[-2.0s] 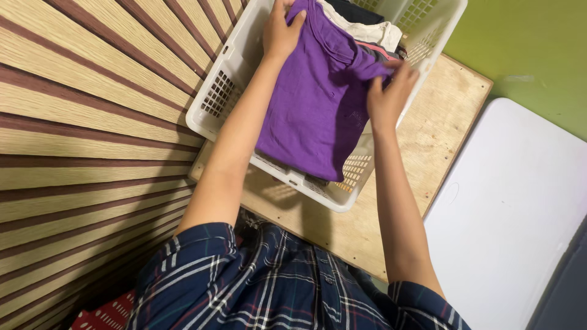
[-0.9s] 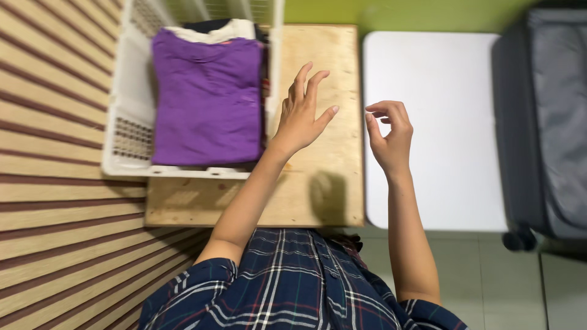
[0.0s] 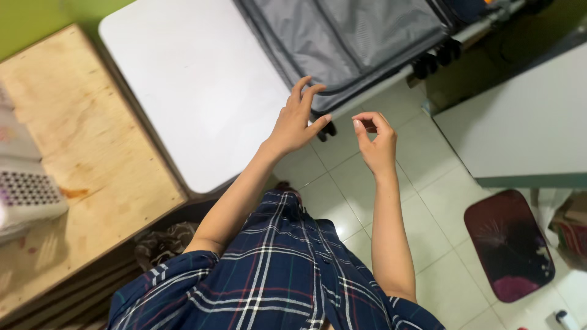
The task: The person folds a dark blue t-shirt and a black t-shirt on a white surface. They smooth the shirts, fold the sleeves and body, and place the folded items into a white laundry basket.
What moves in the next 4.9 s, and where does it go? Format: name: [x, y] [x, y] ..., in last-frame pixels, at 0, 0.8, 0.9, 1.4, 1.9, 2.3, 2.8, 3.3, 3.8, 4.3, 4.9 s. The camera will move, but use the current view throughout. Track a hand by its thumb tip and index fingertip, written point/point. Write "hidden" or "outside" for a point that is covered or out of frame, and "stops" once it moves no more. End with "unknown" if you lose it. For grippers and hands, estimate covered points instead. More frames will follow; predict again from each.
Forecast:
dark blue printed t-shirt: hidden outside outside outside outside outside [414, 3] [312, 68] [247, 108] [248, 126] [206, 121]
left hand: [328, 120]/[322, 87] [427, 76]/[426, 57] [436, 72]/[436, 53] [446, 43]/[443, 29] outside outside [415, 45]/[392, 24] [304, 94]/[295, 96] [236, 142]/[229, 136] [239, 129]/[238, 117] [200, 139]/[202, 134]
right hand: [357, 121]/[356, 119] [465, 77]/[460, 79] [471, 66]/[466, 67] [470, 31]/[469, 25] [477, 14]/outside [489, 13]/outside [443, 20]/[440, 11] [348, 46]/[345, 41] [274, 77]/[274, 71] [230, 98]/[215, 87] [198, 86]/[201, 85]

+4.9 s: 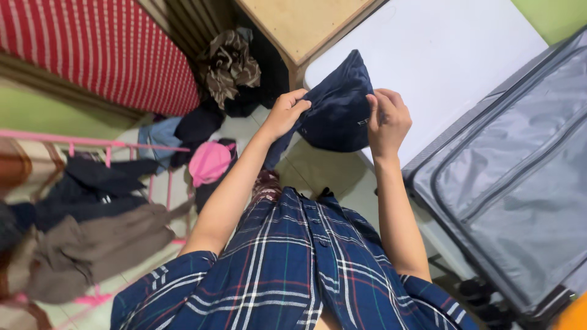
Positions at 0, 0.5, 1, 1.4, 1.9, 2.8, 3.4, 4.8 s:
dark blue printed t-shirt: [332, 110] [344, 120] [353, 145] [339, 155] [339, 154] [373, 147] [401, 126] [415, 85]
left hand: [310, 103]/[315, 102] [317, 104]/[331, 83] [335, 137]/[355, 128] [362, 147]/[362, 138] [361, 107]/[359, 105] [342, 101]/[353, 92] [402, 10]/[405, 7] [463, 69]/[481, 65]
right hand: [370, 95]/[372, 96] [368, 111]/[371, 114] [373, 133]/[376, 139] [381, 160]/[395, 149] [355, 176]/[359, 174] [443, 181]/[441, 172] [506, 159]/[524, 165] [483, 104]/[493, 102]

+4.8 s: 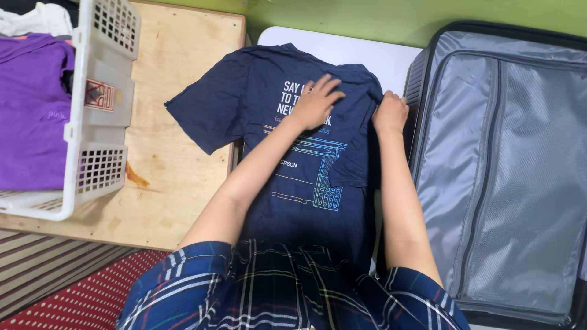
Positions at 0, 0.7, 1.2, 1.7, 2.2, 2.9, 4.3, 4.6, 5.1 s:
dark blue printed t-shirt: [307, 151] [297, 162] [296, 167] [295, 175] [287, 194] [282, 217] [269, 254] [273, 268] [278, 254]
left hand: [331, 108]/[342, 94] [346, 101]/[351, 86] [357, 113]/[351, 80] [321, 124]/[320, 112] [315, 147]/[314, 128] [314, 221]/[318, 220] [314, 304]/[303, 280] [307, 311]/[300, 297] [307, 318]/[295, 299]
right hand: [379, 105]/[386, 97] [335, 127]/[336, 116] [342, 166]/[347, 160] [329, 199]/[340, 188] [331, 238]/[337, 233] [339, 305]/[346, 302] outside outside [320, 318]/[328, 306]

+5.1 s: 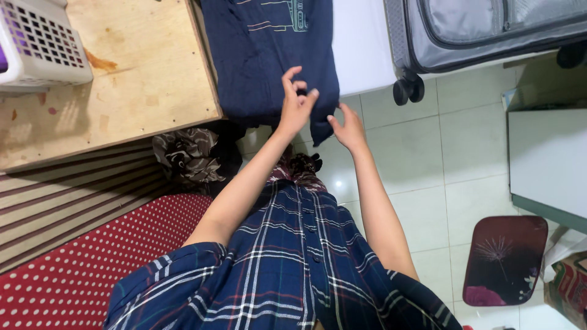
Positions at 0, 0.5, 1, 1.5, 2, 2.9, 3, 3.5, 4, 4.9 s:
dark blue printed t-shirt: [273, 39] [279, 42] [278, 43] [281, 12] outside outside outside [294, 4] outside [288, 5]
left hand: [313, 92]/[297, 70] [313, 123]/[312, 126] [318, 153]/[315, 148] [315, 67]/[314, 60] outside outside outside outside outside [329, 14]/outside
right hand: [330, 117]/[336, 104] [332, 136]/[341, 138] [336, 149]/[341, 147] [339, 84]/[341, 80] [332, 40]/[334, 30] outside outside outside outside outside

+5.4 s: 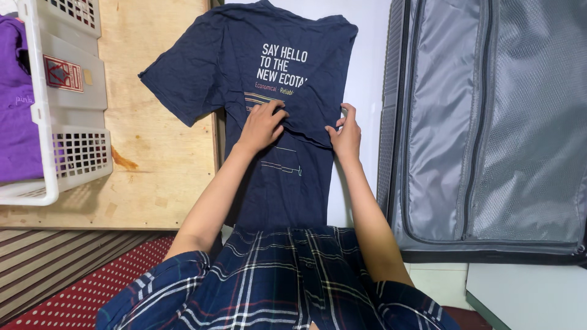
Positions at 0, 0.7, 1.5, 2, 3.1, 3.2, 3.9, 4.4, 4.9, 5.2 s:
dark blue printed t-shirt: [286, 117] [285, 119] [321, 141] [330, 172] [318, 156] [318, 156] [326, 98] [320, 55] [318, 53] [316, 59]
left hand: [282, 129]/[287, 114] [297, 145]/[291, 114] [309, 167]/[303, 149] [296, 204]/[299, 201] [252, 176]/[240, 158] [250, 157]/[235, 139] [284, 60]/[288, 49] outside outside outside
right hand: [328, 130]/[343, 107] [299, 143]/[305, 117] [341, 153]/[345, 131] [301, 226]/[311, 221] [299, 212]/[301, 199] [294, 201]/[296, 187] [283, 53]/[279, 23] outside [346, 1]/outside outside

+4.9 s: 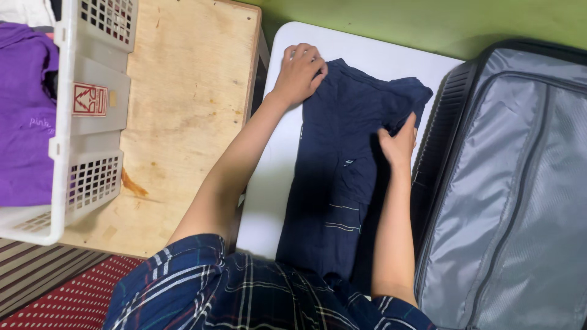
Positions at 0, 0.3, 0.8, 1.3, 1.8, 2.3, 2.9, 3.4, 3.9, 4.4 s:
dark blue printed t-shirt: [347, 170] [344, 177] [341, 173] [345, 178] [338, 207] [336, 220] [331, 245] [329, 249] [332, 265] [323, 278]
left hand: [322, 75]/[324, 68] [324, 95]/[328, 79] [325, 74]/[327, 68] [324, 97]/[324, 88] [307, 198]/[313, 176] [298, 224]/[306, 205] [283, 279]/[285, 258] [300, 326]/[315, 313] [347, 328]/[343, 316] [335, 316]/[326, 317]
right hand: [383, 127]/[410, 113] [411, 120]/[420, 121] [353, 178]/[347, 161] [321, 199]/[318, 182] [314, 235]/[324, 236] [313, 266]/[323, 269] [304, 314]/[315, 322] [338, 321]/[347, 326] [346, 324]/[352, 328] outside

